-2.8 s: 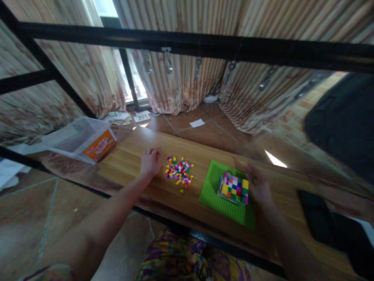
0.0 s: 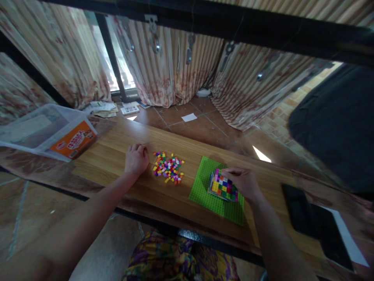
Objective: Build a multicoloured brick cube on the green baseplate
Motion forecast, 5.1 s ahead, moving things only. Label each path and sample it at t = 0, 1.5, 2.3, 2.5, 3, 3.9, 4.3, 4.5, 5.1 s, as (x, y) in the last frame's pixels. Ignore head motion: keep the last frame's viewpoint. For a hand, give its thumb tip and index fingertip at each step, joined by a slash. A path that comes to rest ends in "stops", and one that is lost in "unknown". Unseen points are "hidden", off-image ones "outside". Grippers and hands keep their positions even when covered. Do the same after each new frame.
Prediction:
small yellow brick: (167, 180) (160, 183) (236, 178) (230, 173) (225, 172) hidden hidden hidden hidden
right hand: (220, 172)/(221, 173) (169, 184)/(164, 182) (238, 178)/(234, 178) (231, 173)/(227, 174) (227, 172)/(223, 173) (224, 172)/(222, 174) (247, 160)/(243, 157) (214, 158)/(209, 156) (184, 163)/(181, 164)

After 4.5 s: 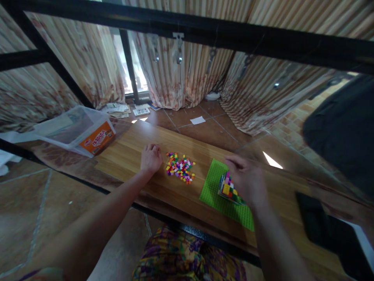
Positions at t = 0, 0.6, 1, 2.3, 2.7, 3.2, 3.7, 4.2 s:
small yellow brick: hidden (194, 164) (195, 169) (234, 177) (234, 177) hidden hidden hidden
right hand: (227, 160)/(222, 158) (195, 164)/(192, 165) (196, 170)/(193, 171) (235, 177)/(233, 176) (235, 177)/(234, 177) (237, 178)/(234, 180) (235, 178)/(232, 180) (215, 193)/(211, 192)

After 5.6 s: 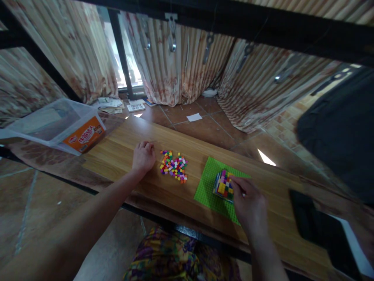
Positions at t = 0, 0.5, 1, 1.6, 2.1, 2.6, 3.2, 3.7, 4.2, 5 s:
small yellow brick: hidden hidden hidden hidden hidden hidden (175, 178) (179, 180) (236, 180) (232, 180)
right hand: (233, 182)/(228, 179) (232, 177)/(231, 177) (234, 178)/(233, 176) (234, 178)/(231, 178) (233, 179)/(229, 179) (238, 186)/(234, 182) (177, 179)/(175, 177) (182, 181)/(178, 181) (238, 180)/(238, 181) (235, 178)/(235, 180)

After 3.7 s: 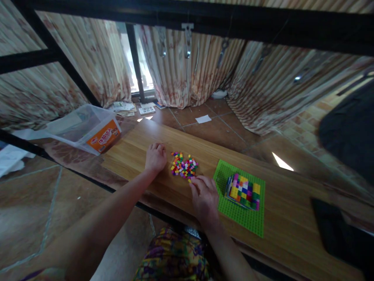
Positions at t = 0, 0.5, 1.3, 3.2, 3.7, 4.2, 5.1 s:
small yellow brick: (190, 181) (250, 184) (245, 183) hidden hidden hidden hidden
right hand: (193, 182)/(189, 182) (252, 184)/(252, 185) (248, 182)/(248, 184) unknown

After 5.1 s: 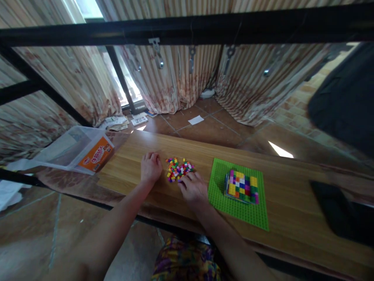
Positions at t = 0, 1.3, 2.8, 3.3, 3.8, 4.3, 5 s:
small purple brick: hidden (179, 180) (208, 240) (221, 275) (263, 246) (260, 180) (244, 180)
left hand: (158, 159)/(161, 157) (159, 160)/(161, 158) (210, 241)/(208, 247) outside (214, 230)/(208, 232) (187, 180)/(188, 183) (188, 179)/(187, 179)
right hand: (180, 182)/(181, 183) (181, 181)/(181, 180) (204, 245)/(200, 238) outside/(216, 279) (266, 249)/(255, 236) (264, 181)/(260, 181) (248, 179)/(245, 179)

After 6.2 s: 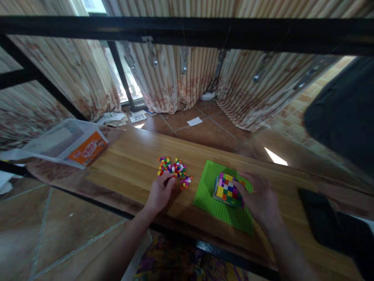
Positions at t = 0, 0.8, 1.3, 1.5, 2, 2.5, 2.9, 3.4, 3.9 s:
small yellow brick: (175, 176) (188, 214) (231, 197) (241, 183) (234, 178) (235, 180) (236, 180) hidden hidden
small orange brick: hidden hidden hidden hidden (164, 175) (154, 166) (149, 165) (148, 164) hidden
left hand: (175, 178)/(177, 180) (190, 209)/(190, 218) (174, 182)/(177, 183) (174, 180)/(176, 176) (164, 180)/(164, 178) (153, 171)/(154, 167) (149, 169)/(150, 168) (147, 166)/(148, 165) (147, 166)/(148, 165)
right hand: (235, 181)/(237, 175) (191, 210)/(183, 207) (232, 197)/(233, 194) (243, 184)/(244, 184) (238, 180)/(234, 179) (241, 182)/(236, 180) (240, 182)/(236, 181) stops

